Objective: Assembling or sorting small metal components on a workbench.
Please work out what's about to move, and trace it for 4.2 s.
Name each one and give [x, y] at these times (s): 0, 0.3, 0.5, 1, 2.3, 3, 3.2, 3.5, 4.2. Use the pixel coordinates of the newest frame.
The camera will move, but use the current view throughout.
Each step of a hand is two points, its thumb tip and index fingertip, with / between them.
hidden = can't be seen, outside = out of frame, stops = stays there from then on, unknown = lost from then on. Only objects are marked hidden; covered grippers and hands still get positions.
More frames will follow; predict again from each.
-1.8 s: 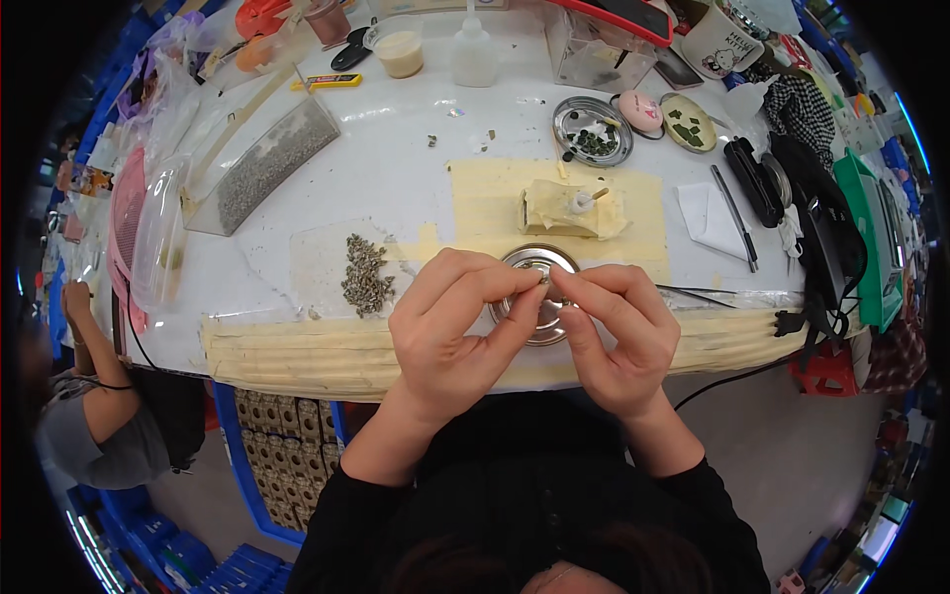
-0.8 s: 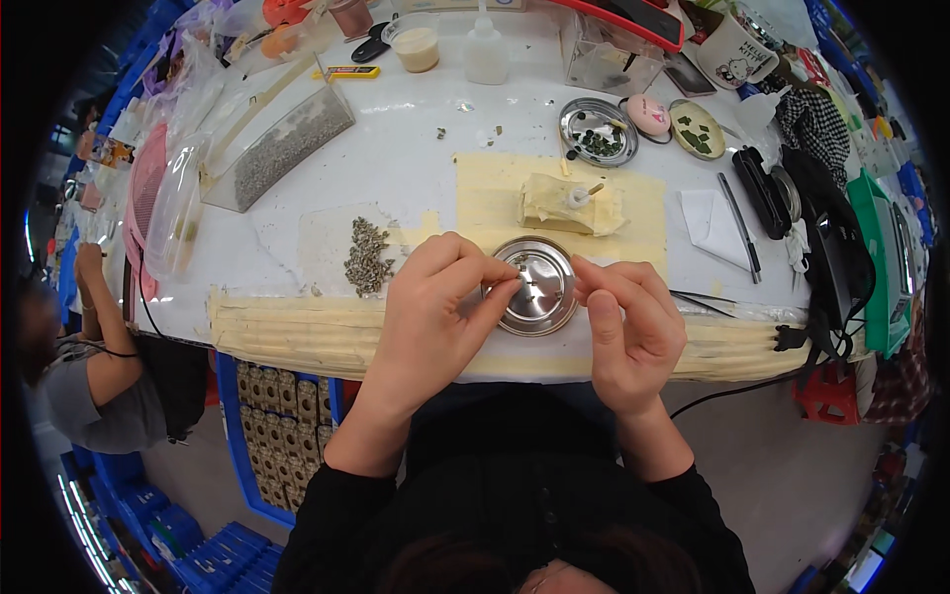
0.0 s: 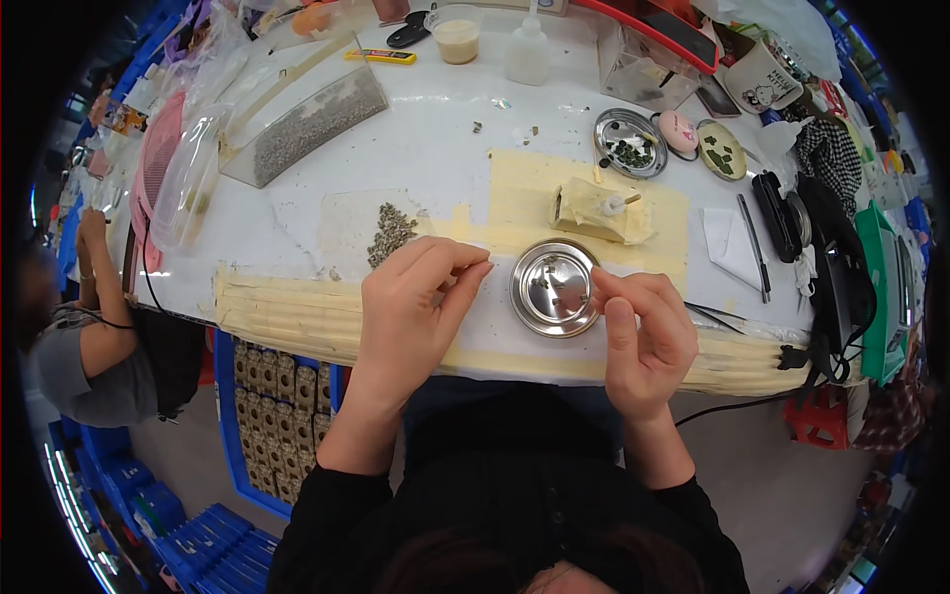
small metal jewelry piece: [491, 264] [526, 274] [541, 282] [549, 298] [562, 306] [571, 300] [571, 300] [569, 296] [572, 312]
left hand: [477, 270]/[477, 261] [512, 287]/[516, 259] [527, 295]/[539, 264] [532, 312]/[535, 286] [543, 312]/[547, 293] [548, 321]/[550, 295] [557, 321]/[558, 294] [554, 306]/[556, 285] [555, 327]/[564, 297]
right hand: [601, 296]/[598, 271] [588, 304]/[591, 279] [573, 313]/[587, 291] [559, 309]/[565, 293] [571, 312]/[570, 304] [572, 308]/[580, 299] [568, 306]/[578, 298] [567, 303]/[577, 290] [568, 315]/[581, 298]

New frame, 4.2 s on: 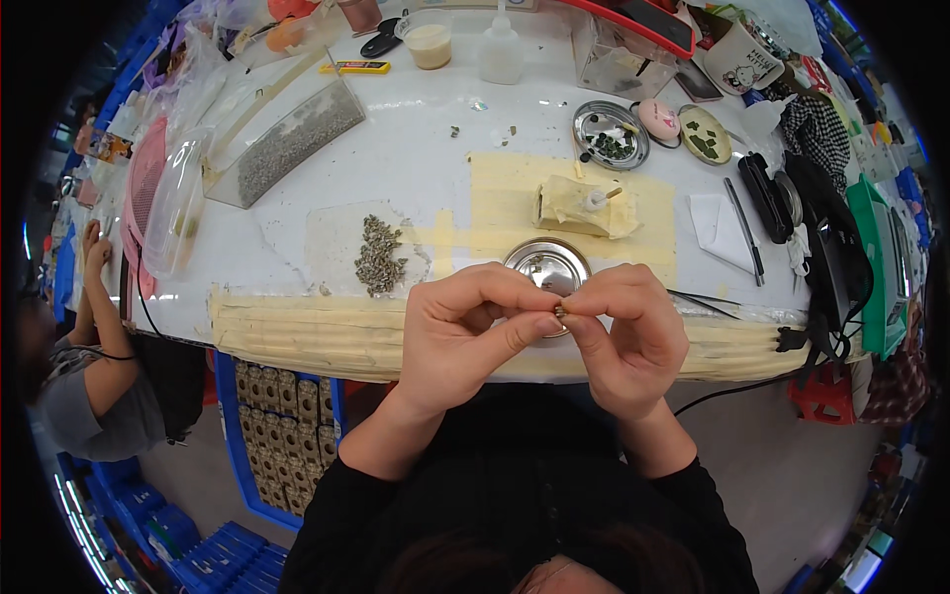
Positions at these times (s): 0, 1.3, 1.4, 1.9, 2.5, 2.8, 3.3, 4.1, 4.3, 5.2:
small metal jewelry piece: [560, 312] [536, 264] [538, 264] [548, 276] stops
thin glue applicator needle with tan handle: [612, 195] [615, 194] [625, 196] [599, 256] [592, 258] [594, 257] [637, 196] [609, 187] stops
left hand: [543, 327]/[550, 297] [525, 274]/[525, 256] [525, 275]/[526, 257] [534, 283]/[537, 263] [533, 283]/[535, 263] unknown
right hand: [556, 314]/[567, 298] [624, 203]/[635, 191] [629, 206]/[641, 194] [629, 246]/[603, 242] [611, 255]/[599, 238] [617, 252]/[602, 239] [641, 198]/[649, 192] [556, 284]/[539, 275] [542, 289]/[541, 277] [546, 290]/[546, 271]

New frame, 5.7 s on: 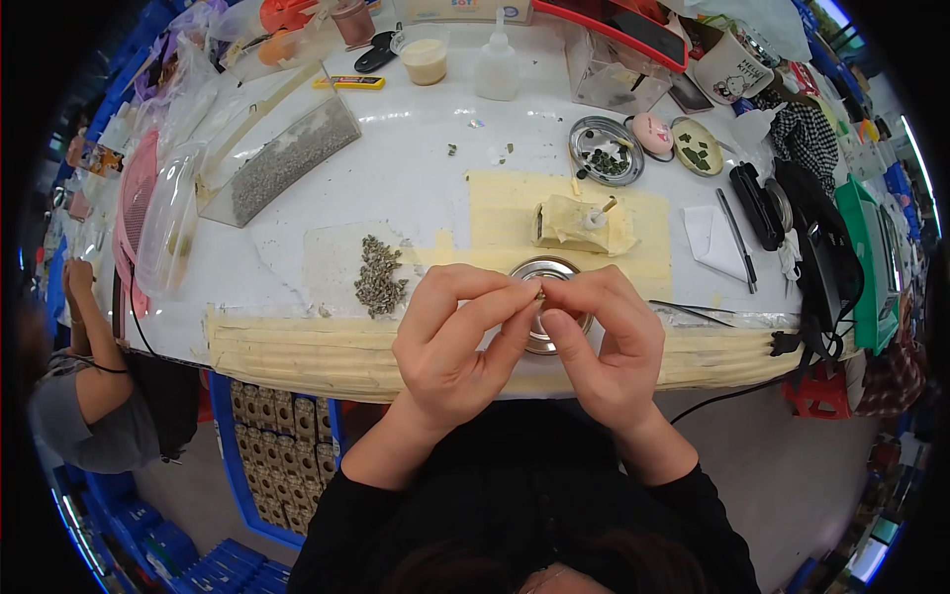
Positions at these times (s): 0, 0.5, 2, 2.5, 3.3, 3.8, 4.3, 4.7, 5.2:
right hand: [536, 318]/[543, 287] [538, 321]/[543, 288] [548, 311]/[552, 295] [546, 316]/[548, 290] [543, 316]/[551, 290] [550, 316]/[559, 300] [542, 320]/[544, 299] [541, 318]/[552, 295] [546, 314]/[548, 291]

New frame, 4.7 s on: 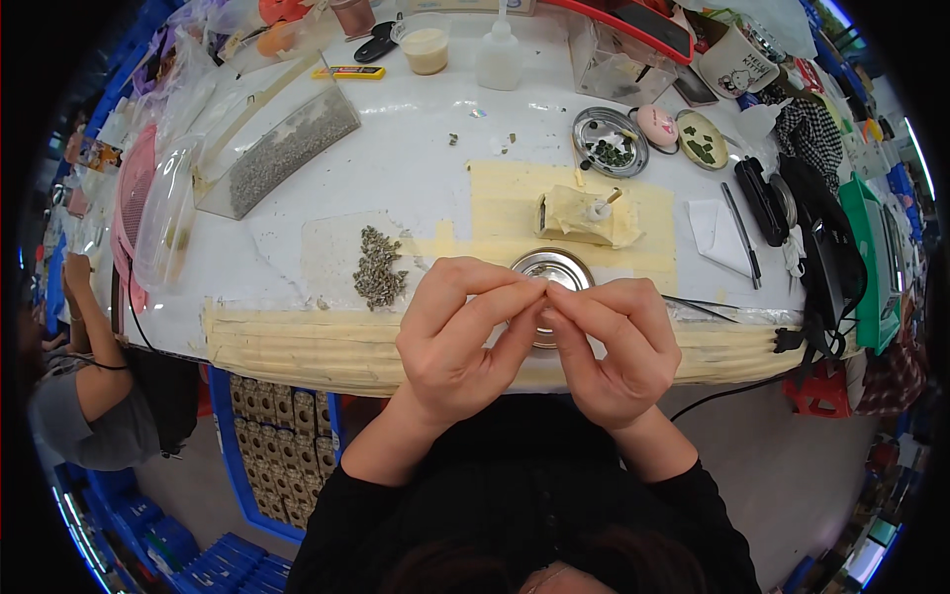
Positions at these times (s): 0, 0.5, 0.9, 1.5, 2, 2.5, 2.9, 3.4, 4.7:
right hand: [544, 310]/[556, 287] [550, 307]/[551, 283] [544, 310]/[554, 279] [552, 309]/[561, 290] [553, 307]/[549, 287] [550, 308]/[559, 286] [543, 314]/[550, 280] [554, 320]/[535, 289] [559, 318]/[552, 290]

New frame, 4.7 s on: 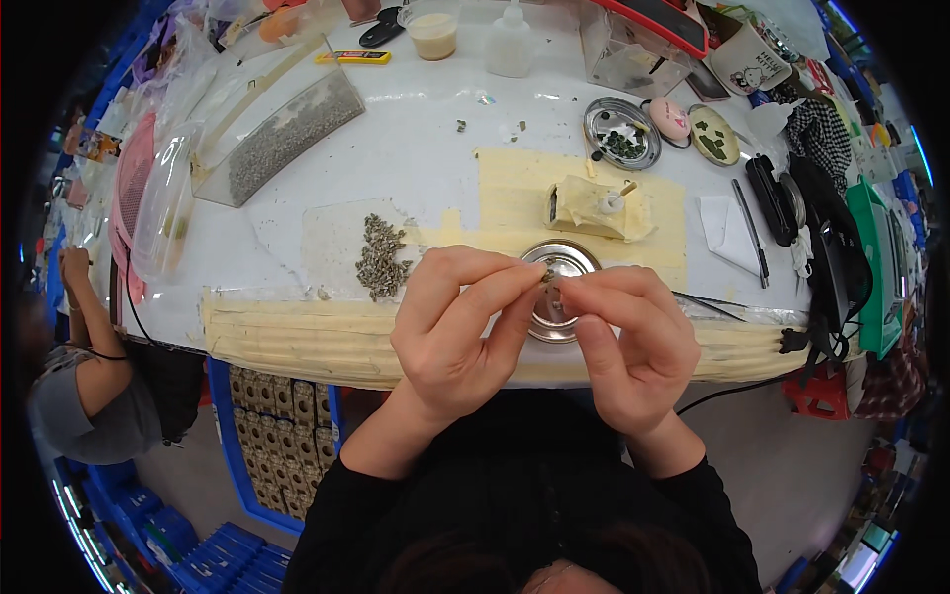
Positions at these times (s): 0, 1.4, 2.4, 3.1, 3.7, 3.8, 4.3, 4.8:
small metal jewelry piece: [548, 275] [565, 307] [535, 282] [552, 282] [548, 279] [554, 284] [555, 287] [566, 299]
left hand: [527, 281]/[532, 268] [541, 308]/[555, 290] [520, 286]/[525, 272] [535, 287]/[543, 270] [533, 287]/[537, 269] [536, 290]/[544, 273] [536, 290]/[550, 277] [540, 302]/[556, 285]
right hand: [569, 313]/[564, 283] [574, 299]/[562, 292] outside [559, 298]/[560, 277] [554, 303]/[553, 272] [559, 301]/[553, 277] [559, 297]/[572, 283] [569, 292]/[563, 290]

